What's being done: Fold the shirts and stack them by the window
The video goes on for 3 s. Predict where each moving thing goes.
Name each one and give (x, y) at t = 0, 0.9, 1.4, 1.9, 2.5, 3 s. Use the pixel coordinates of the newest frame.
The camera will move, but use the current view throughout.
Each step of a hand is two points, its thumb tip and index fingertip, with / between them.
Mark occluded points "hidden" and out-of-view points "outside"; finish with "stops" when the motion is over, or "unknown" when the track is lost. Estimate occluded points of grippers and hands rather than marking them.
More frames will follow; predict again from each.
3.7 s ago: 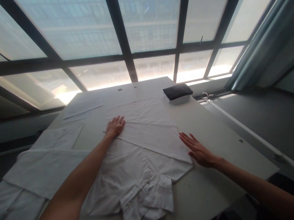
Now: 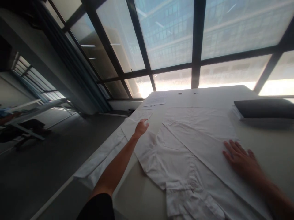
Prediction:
right hand: (226, 152)/(225, 143) (227, 152)/(227, 143) (215, 142)/(212, 138) unknown

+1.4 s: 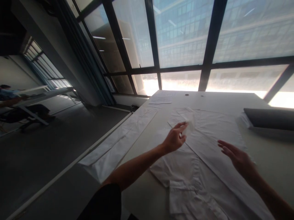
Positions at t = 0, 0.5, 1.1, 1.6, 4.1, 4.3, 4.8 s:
left hand: (185, 137)/(189, 124) (195, 163)/(203, 156) (165, 135)/(167, 132) (165, 134)/(166, 132) (169, 151)/(171, 142) (168, 158)/(172, 149) (170, 147)/(173, 139)

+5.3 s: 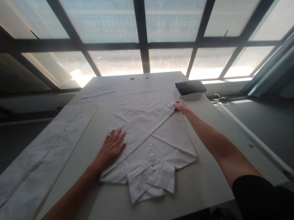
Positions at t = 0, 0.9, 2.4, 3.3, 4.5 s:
left hand: (124, 144)/(125, 133) (114, 130)/(116, 127) (127, 154)/(130, 141) (129, 137)/(130, 128) (141, 118)/(141, 112)
right hand: (171, 105)/(174, 104) (173, 106)/(173, 107) (162, 111)/(162, 106) (131, 133)/(129, 124) (162, 112)/(165, 105)

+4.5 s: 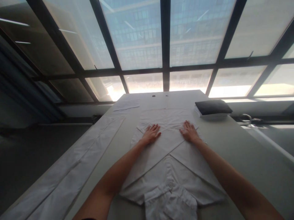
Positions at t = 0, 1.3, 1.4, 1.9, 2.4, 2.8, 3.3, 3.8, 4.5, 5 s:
left hand: (161, 133)/(160, 127) (167, 135)/(168, 128) (167, 135)/(168, 128) (159, 141)/(162, 133) (159, 143)/(162, 137) (159, 143)/(162, 136) (141, 160)/(142, 148) (138, 154)/(136, 143) (137, 154)/(136, 143) (141, 169)/(144, 155)
right hand: (181, 129)/(185, 123) (183, 126)/(185, 120) (183, 126)/(185, 120) (184, 126)/(185, 121) (180, 149)/(180, 138) (200, 173)/(197, 157) (201, 174)/(197, 159) (202, 172)/(197, 158) (200, 147)/(203, 140) (199, 162)/(194, 152)

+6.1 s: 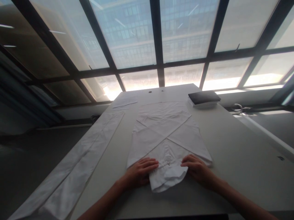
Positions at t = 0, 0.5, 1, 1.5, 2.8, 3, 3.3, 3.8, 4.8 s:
left hand: (152, 179)/(160, 167) (155, 159)/(151, 165) (153, 157)/(151, 150) (171, 165)/(175, 151) unknown
right hand: (187, 167)/(180, 168) (182, 155)/(182, 157) (187, 154)/(185, 150) (168, 155)/(162, 146) (178, 164)/(176, 149) (177, 163)/(176, 149) (178, 162)/(177, 148) (164, 159)/(163, 145) (164, 157)/(164, 144)

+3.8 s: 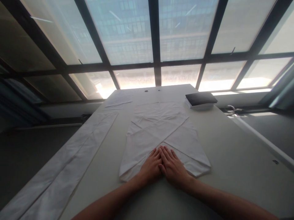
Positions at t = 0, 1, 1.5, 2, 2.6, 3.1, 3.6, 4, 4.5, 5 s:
left hand: (165, 166)/(170, 152) (165, 164)/(170, 150) (160, 169)/(161, 152) (153, 173)/(151, 154) (170, 145)/(169, 135) (167, 141)/(168, 132) (170, 164)/(172, 150) (170, 164)/(172, 151) (174, 136)/(173, 127) (169, 128)/(169, 122)
right hand: (160, 165)/(159, 149) (160, 163)/(161, 148) (170, 163)/(168, 150) (174, 164)/(172, 151) (175, 164)/(172, 151) (175, 164)/(172, 152) (178, 167)/(176, 152) (191, 161)/(188, 149) (204, 140)/(202, 134) (197, 134)/(196, 133)

